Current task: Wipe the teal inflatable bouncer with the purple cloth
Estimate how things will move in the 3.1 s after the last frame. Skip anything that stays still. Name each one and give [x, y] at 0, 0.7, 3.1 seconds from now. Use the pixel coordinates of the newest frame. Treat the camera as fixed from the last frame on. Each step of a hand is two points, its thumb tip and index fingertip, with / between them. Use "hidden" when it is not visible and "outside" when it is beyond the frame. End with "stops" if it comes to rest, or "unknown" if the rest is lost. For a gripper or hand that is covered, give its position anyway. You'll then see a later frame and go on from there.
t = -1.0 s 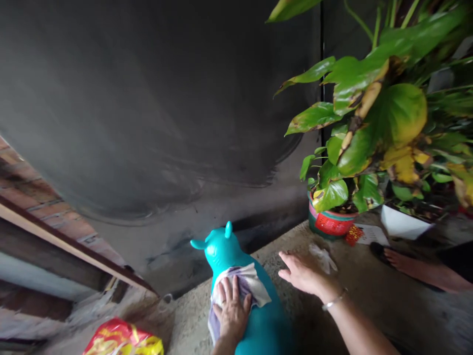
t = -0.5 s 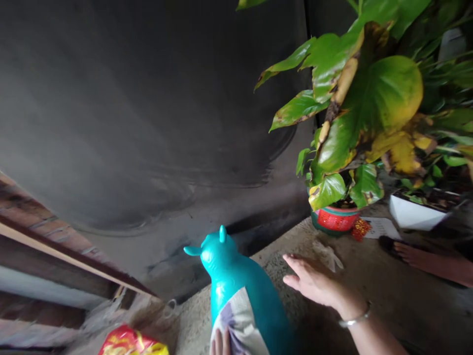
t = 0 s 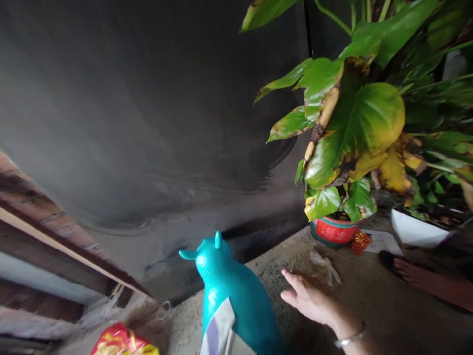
left hand: [231, 317]/[220, 305] [236, 324]/[229, 318] unknown
right hand: [287, 294]/[282, 273] [283, 284]/[280, 266] [259, 286]/[259, 269]

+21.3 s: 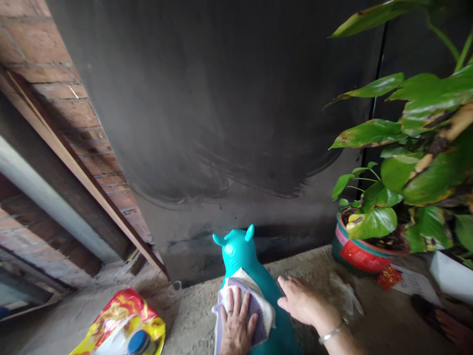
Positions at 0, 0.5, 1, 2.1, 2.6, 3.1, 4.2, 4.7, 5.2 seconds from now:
purple and white striped cloth: [244, 308] [245, 309] [244, 317] [247, 313] [252, 315] [250, 327] [251, 312] [253, 312] [252, 317]
left hand: [250, 318]/[247, 295] [250, 319]/[248, 297] [248, 342]/[245, 314] [254, 329]/[254, 304] [264, 326]/[262, 298] outside/[271, 336] [269, 344]/[273, 314] [263, 319]/[265, 295] [260, 343]/[259, 315]

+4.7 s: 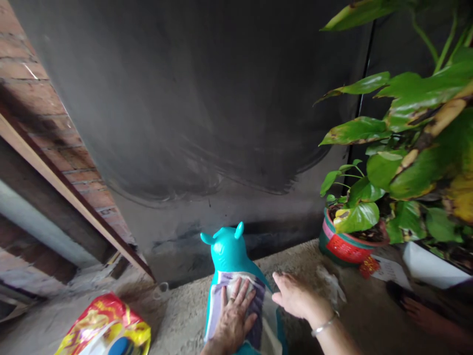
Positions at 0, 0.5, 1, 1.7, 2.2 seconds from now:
left hand: [253, 316]/[255, 291] [250, 340]/[249, 312] [246, 334]/[243, 306] [243, 321]/[240, 296] [243, 312]/[239, 291]

